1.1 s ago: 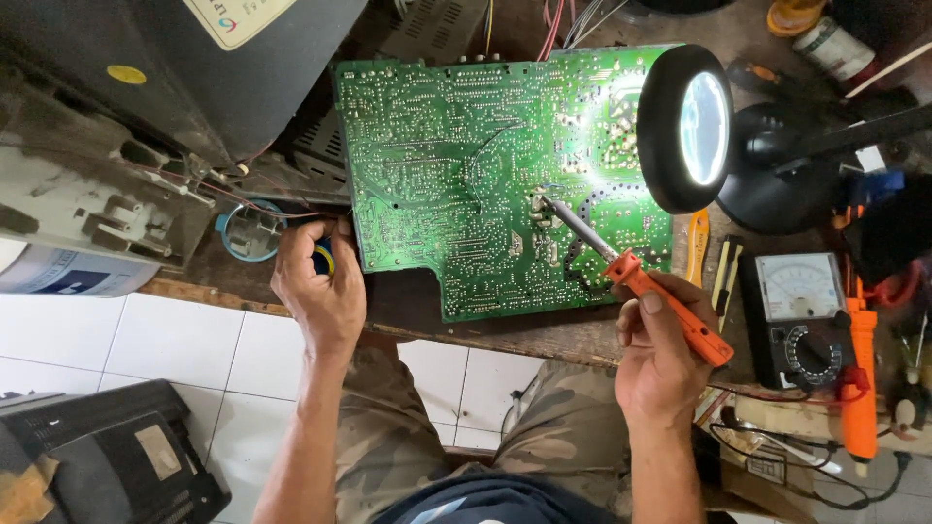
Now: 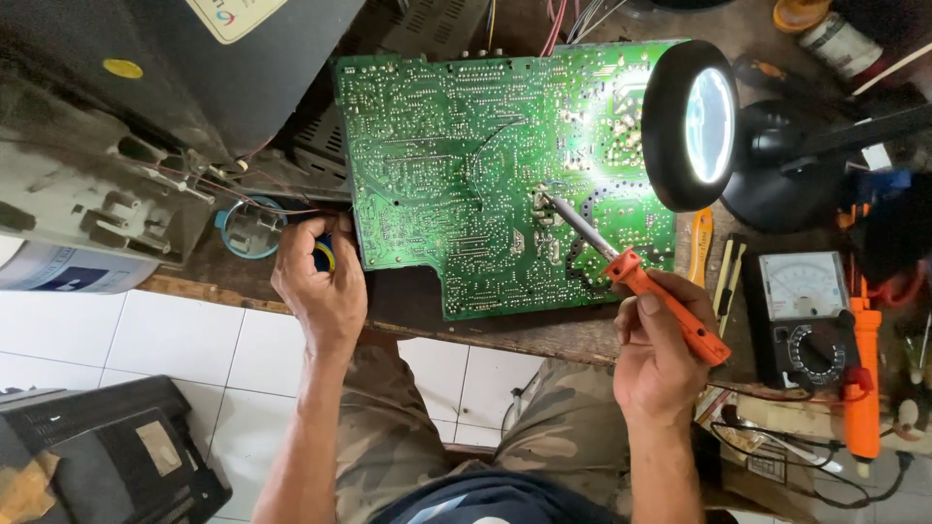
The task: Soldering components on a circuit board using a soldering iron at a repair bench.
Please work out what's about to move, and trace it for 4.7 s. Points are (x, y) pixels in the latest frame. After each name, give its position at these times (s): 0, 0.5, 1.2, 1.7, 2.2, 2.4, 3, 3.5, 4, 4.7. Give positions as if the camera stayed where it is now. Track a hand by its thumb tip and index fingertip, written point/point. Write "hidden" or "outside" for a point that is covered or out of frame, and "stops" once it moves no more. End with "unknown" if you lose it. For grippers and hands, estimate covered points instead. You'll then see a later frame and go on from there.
orange-handled soldering iron: (641, 282) (642, 283) (654, 283) (644, 286) (643, 286) (644, 288) (656, 286) (665, 296) (667, 308) (649, 262)
right hand: (647, 301)/(656, 279) (649, 299)/(658, 279) (662, 302)/(671, 281) (652, 304)/(664, 287) (652, 304)/(664, 285) (651, 306)/(661, 288) (668, 305)/(676, 285) (683, 319)/(683, 297) (688, 331)/(682, 306) (643, 282)/(657, 250)

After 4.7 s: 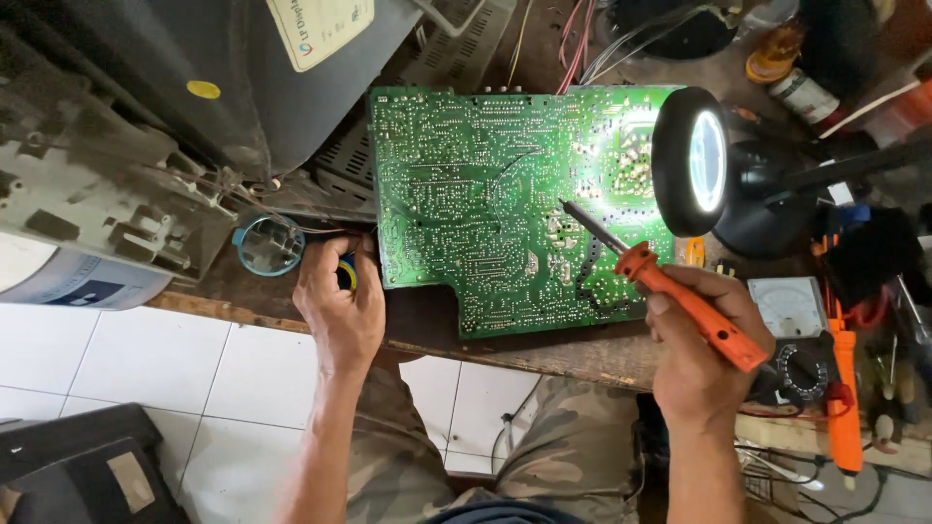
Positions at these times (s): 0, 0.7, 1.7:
orange-handled soldering iron: (663, 284) (647, 272) (648, 273)
right hand: (658, 303)/(670, 273) (641, 283)/(656, 254) (645, 285)/(658, 258)

